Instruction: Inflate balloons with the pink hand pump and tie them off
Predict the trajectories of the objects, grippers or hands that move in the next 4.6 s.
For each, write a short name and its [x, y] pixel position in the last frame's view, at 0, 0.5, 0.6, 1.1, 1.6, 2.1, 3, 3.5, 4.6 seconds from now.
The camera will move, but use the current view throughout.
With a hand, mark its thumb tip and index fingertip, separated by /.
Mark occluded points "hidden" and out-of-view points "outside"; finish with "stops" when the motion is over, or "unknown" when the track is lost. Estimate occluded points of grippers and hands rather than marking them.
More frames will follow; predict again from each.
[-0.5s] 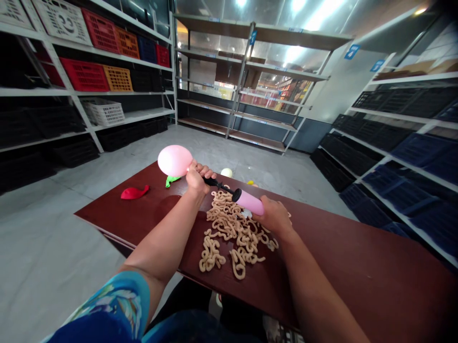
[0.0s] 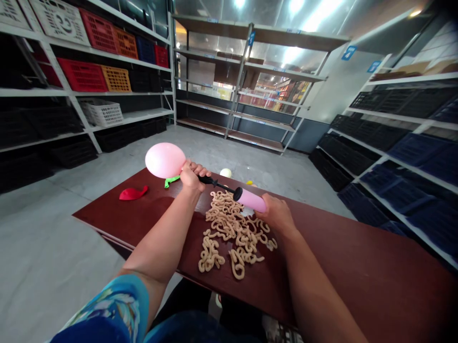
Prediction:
pink balloon: [165, 160] [181, 163] [185, 164] [162, 160] [177, 160] [164, 158] [166, 155] [162, 148] [156, 149]
left hand: [191, 157]/[191, 171] [205, 163]/[205, 178] [208, 163]/[208, 179] [188, 157]/[189, 171] [202, 160]/[203, 177] [194, 157]/[199, 166] [204, 169]/[200, 171] [200, 165]/[196, 168] [197, 164]/[192, 168]

